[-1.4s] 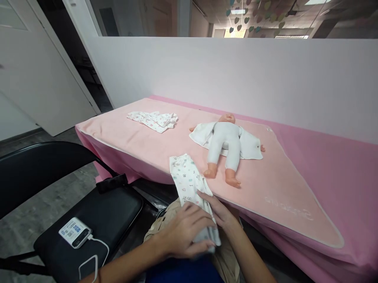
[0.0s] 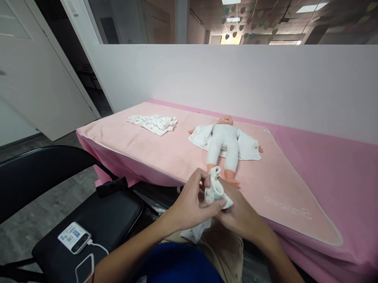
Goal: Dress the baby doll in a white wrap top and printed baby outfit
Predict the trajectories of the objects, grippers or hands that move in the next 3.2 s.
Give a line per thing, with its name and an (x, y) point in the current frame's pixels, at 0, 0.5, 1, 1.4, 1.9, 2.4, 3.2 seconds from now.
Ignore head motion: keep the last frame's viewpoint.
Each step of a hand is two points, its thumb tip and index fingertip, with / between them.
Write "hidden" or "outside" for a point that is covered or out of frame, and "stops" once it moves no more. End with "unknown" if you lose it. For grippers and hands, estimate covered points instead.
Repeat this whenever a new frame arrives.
printed white baby pants: (213, 197) (248, 136) (238, 123) (252, 117) (249, 125) (242, 125) (247, 125)
left hand: (223, 199)/(211, 187) (233, 87)/(245, 79) (253, 82)/(248, 88) (252, 74)/(248, 80) (246, 78)/(239, 87) (254, 90)/(251, 95) (244, 104)/(240, 104)

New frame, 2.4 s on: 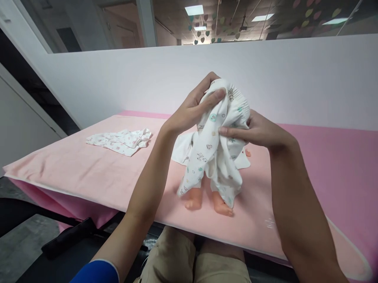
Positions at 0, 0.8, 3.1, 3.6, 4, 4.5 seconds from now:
printed white baby pants: (217, 141) (225, 140) (233, 124) (210, 177) (197, 201) (199, 200)
left hand: (224, 86)/(223, 93) (214, 109)/(212, 108) (224, 118)/(226, 120) (200, 190)/(202, 183) (184, 205)/(182, 196) (185, 196)/(193, 190)
right hand: (220, 135)/(217, 128) (224, 114)/(215, 110) (238, 123)/(242, 123) (213, 181)/(213, 179) (203, 201)/(204, 190) (197, 201)/(197, 181)

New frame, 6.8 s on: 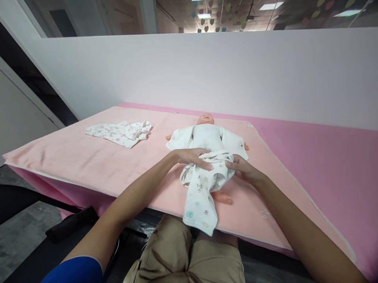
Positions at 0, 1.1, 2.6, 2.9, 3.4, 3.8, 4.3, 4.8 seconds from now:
printed white baby pants: (204, 182) (209, 177) (212, 174) (211, 171) (213, 171) (213, 194) (222, 196) (223, 196)
baby doll: (207, 139) (204, 141) (203, 141) (204, 140) (207, 142) (204, 153) stops
left hand: (213, 170)/(217, 165) (211, 172)/(218, 167) (211, 169)/(217, 168) (206, 175)/(215, 169) (218, 177)/(221, 169) (213, 188)/(215, 185) (220, 197)/(217, 180) (219, 196)/(216, 179)
right hand: (223, 163)/(215, 165) (224, 161)/(211, 156) (232, 177)/(213, 164) (226, 168)/(211, 165) (218, 167)/(215, 161) (215, 201)/(222, 197) (230, 197)/(235, 193) (232, 194)/(230, 195)

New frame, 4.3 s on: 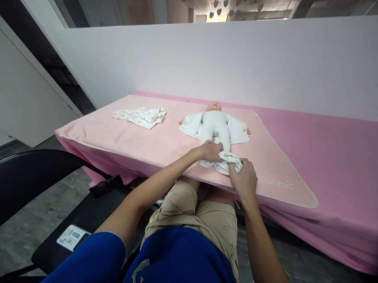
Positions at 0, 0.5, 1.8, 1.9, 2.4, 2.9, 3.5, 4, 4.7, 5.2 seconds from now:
printed white baby pants: (226, 163) (226, 163) (218, 146) (218, 146) (218, 143) (216, 138) stops
baby doll: (214, 126) (215, 125) (215, 119) (215, 119) (216, 119) (216, 113) (215, 113) (216, 110) stops
left hand: (224, 162)/(222, 152) (223, 161)/(221, 151) (219, 138)/(210, 139) (218, 134)/(210, 138) (206, 121)/(210, 129) (205, 114)/(201, 119) (211, 112)/(205, 119) (208, 111)/(210, 119) (210, 111)/(205, 117) unknown
right hand: (231, 163)/(235, 161) (233, 161)/(232, 163) (223, 128)/(228, 132) (224, 129)/(229, 134) (227, 125)/(217, 132) (230, 117)/(234, 124) (224, 114)/(228, 123) (228, 113)/(226, 120) (224, 112)/(229, 119) (228, 110)/(232, 117)

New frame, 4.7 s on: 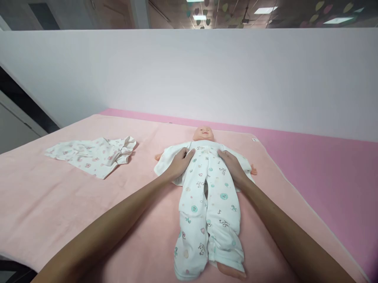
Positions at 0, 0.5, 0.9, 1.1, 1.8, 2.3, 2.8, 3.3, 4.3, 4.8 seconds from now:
printed white baby pants: (209, 203) (207, 200) (207, 198) (206, 197) (206, 201) (204, 222) (210, 212) (208, 221) (210, 217) (216, 232)
right hand: (216, 149)/(224, 158) (223, 148)/(229, 157) (218, 143)/(223, 149) (220, 150)/(223, 146) (205, 267)/(200, 272) outside outside/(245, 278) outside outside outside

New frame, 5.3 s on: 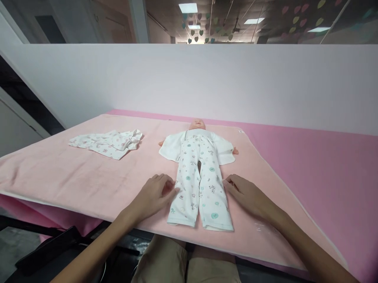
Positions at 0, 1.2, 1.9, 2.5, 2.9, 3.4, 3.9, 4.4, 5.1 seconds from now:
printed white baby pants: (200, 177) (197, 164) stops
white baby wrap top: (224, 149) (224, 149) (224, 149) (223, 145) (222, 144) (222, 145) (223, 145) (221, 144) (199, 143)
left hand: (178, 189)/(173, 189) (187, 133)/(185, 135) (185, 163)/(184, 168) (187, 164)/(189, 164) (182, 165)/(183, 168) (185, 164)/(186, 162) (180, 156)/(178, 152) (170, 133)/(168, 137) (181, 157)/(180, 153)
right hand: (225, 183)/(229, 192) (205, 132)/(208, 134) (219, 165)/(215, 166) (222, 167)/(220, 167) (219, 165)/(219, 168) (217, 166)/(219, 168) (223, 161)/(224, 160) (228, 137)/(230, 143) (215, 155)/(220, 156)

